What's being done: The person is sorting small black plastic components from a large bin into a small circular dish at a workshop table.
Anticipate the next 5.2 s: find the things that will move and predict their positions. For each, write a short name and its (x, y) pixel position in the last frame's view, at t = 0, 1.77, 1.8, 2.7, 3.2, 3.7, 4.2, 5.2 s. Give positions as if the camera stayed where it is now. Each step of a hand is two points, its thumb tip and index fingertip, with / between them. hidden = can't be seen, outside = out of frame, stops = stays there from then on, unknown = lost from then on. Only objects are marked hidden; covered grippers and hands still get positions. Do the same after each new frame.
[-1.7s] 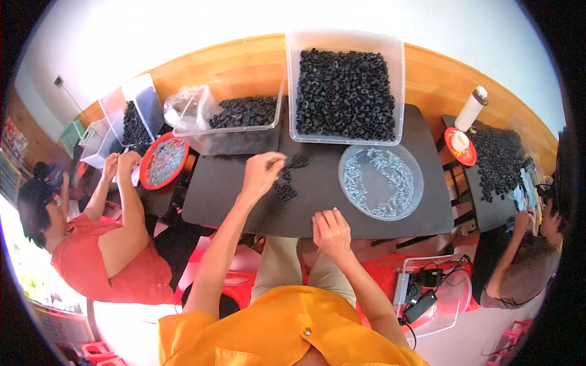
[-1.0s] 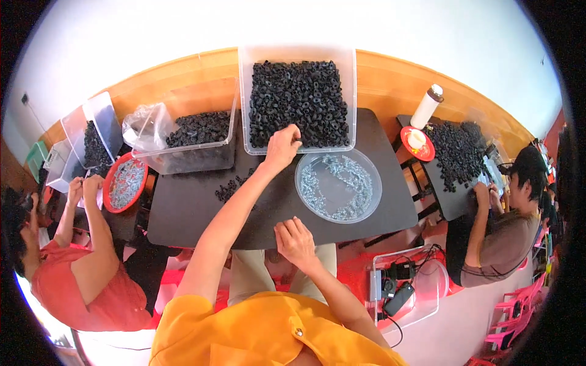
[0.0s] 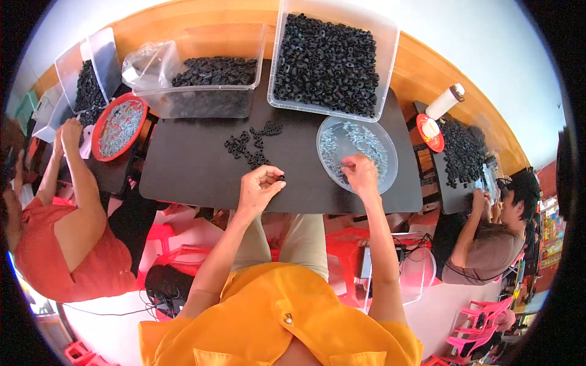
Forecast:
right hand: (344, 168)/(346, 163) (373, 152)/(370, 146) (369, 157)/(365, 152) (356, 167)/(355, 163) (295, 182)/(295, 177) (287, 178)/(288, 173) (279, 136)/(279, 132) (296, 168)/(290, 167)

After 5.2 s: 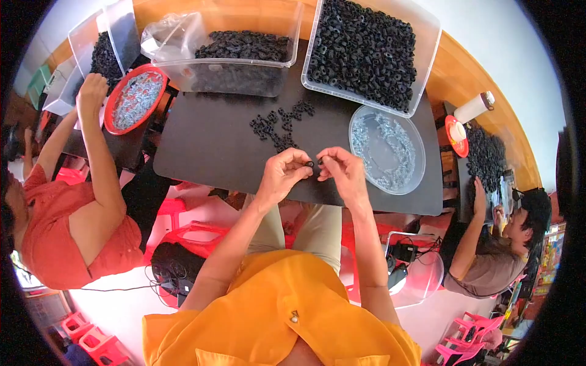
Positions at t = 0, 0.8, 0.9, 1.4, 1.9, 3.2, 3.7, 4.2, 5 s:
right hand: (326, 156)/(320, 155) (323, 167)/(319, 161) (324, 169)/(319, 162) (322, 167)/(319, 162) (323, 169)/(319, 164) (319, 181)/(314, 163) (317, 176)/(310, 161) (310, 167)/(313, 151) (309, 167)/(320, 160)

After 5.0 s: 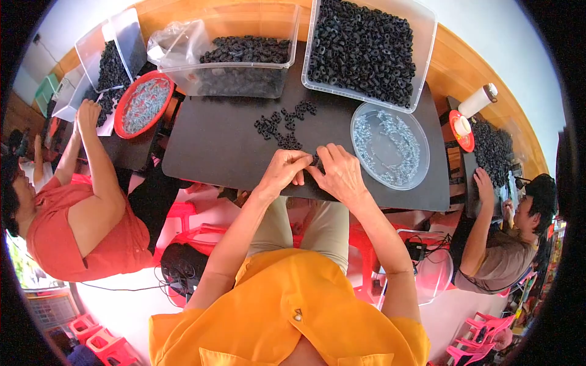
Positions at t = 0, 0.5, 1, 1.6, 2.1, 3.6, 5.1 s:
black plastic housing: hidden hidden hidden hidden hidden (334, 129) (321, 164)
left hand: (309, 158)/(313, 161) (312, 161)/(314, 165) (312, 161)/(314, 166) (252, 57)/(242, 43) (323, 92)/(327, 85) (329, 130)/(337, 124) (320, 170)/(324, 160)
right hand: (313, 165)/(323, 158) (313, 166)/(323, 162) (312, 167)/(320, 162) (325, 179)/(334, 167) (327, 179)/(331, 174) (405, 157)/(409, 152) (401, 152)/(401, 149)

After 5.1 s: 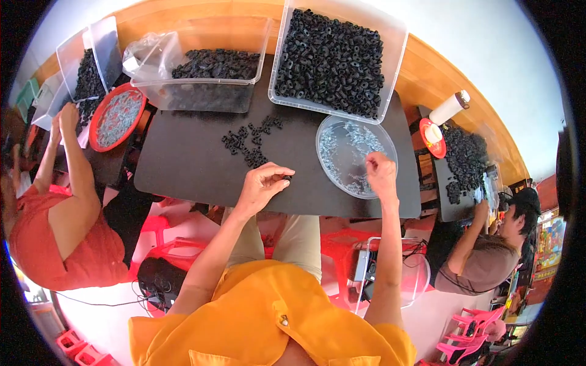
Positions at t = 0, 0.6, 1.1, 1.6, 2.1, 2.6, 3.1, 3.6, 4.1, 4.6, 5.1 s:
small black plastic ring insert: hidden hidden hidden hidden (294, 149) (294, 171) (294, 177) (294, 178) hidden hidden hidden
right hand: (369, 162)/(368, 160) (297, 180)/(296, 174) (293, 175)/(294, 171) (282, 125)/(291, 126) (296, 151)/(297, 145) (297, 171)/(295, 165) (299, 175)/(297, 171) (300, 177)/(300, 174) (300, 178)/(299, 177) (296, 188)/(287, 173) (293, 189)/(284, 175)

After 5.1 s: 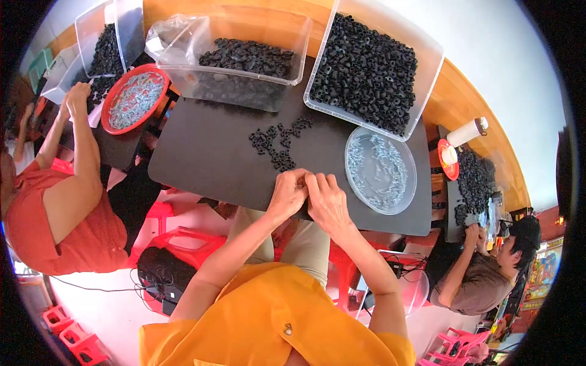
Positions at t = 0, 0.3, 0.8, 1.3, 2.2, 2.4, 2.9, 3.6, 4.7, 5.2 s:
black plastic housing: hidden hidden (315, 179) (316, 179) (309, 166) hidden hidden hidden hidden hidden
small metal spring: hidden hidden hidden hidden hidden hidden hidden hidden (339, 182) (325, 186)
left hand: (309, 182)/(311, 179) (309, 182)/(312, 179) (312, 179)/(312, 175) (313, 180)/(313, 179) (307, 168)/(310, 174) (261, 68)/(256, 63) (332, 92)/(333, 87) (335, 96)/(343, 90) (317, 186)/(321, 178) (319, 190)/(322, 181)
right hand: (317, 196)/(310, 182) (314, 192)/(310, 179) (314, 184)/(319, 168) (315, 184)/(326, 182) (314, 185)/(329, 167) (317, 199)/(327, 186) (317, 198)/(321, 194) (314, 198)/(318, 196) (344, 182)/(344, 179) (327, 188)/(332, 185)

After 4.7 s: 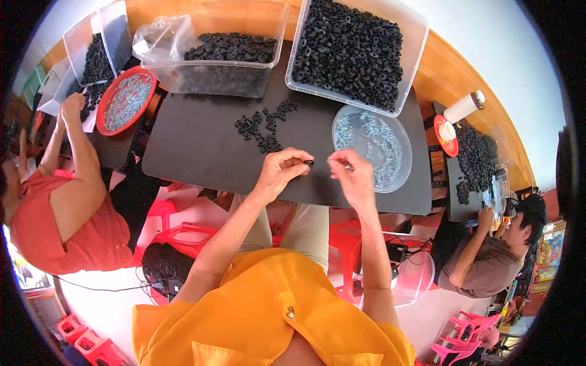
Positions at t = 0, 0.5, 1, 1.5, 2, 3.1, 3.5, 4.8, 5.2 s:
small black plastic ring insert: hidden hidden hidden hidden (306, 131) (313, 165) (314, 167) hidden hidden
small metal spring: (328, 162) (314, 166) hidden hidden hidden hidden hidden hidden hidden
left hand: (305, 167)/(309, 159) (308, 171)/(310, 162) (303, 165)/(303, 157) (297, 162)/(297, 154) (298, 160)/(298, 153) (306, 171)/(306, 163) (307, 173)/(308, 165) (304, 166)/(303, 163) (300, 162)/(302, 158)
right hand: (333, 161)/(333, 159) (315, 168)/(321, 165) (315, 154)/(314, 147) (298, 104)/(301, 102) (305, 136)/(307, 132) (317, 166)/(317, 161) (319, 168)/(320, 162) (311, 177)/(306, 162) (308, 173)/(302, 160)

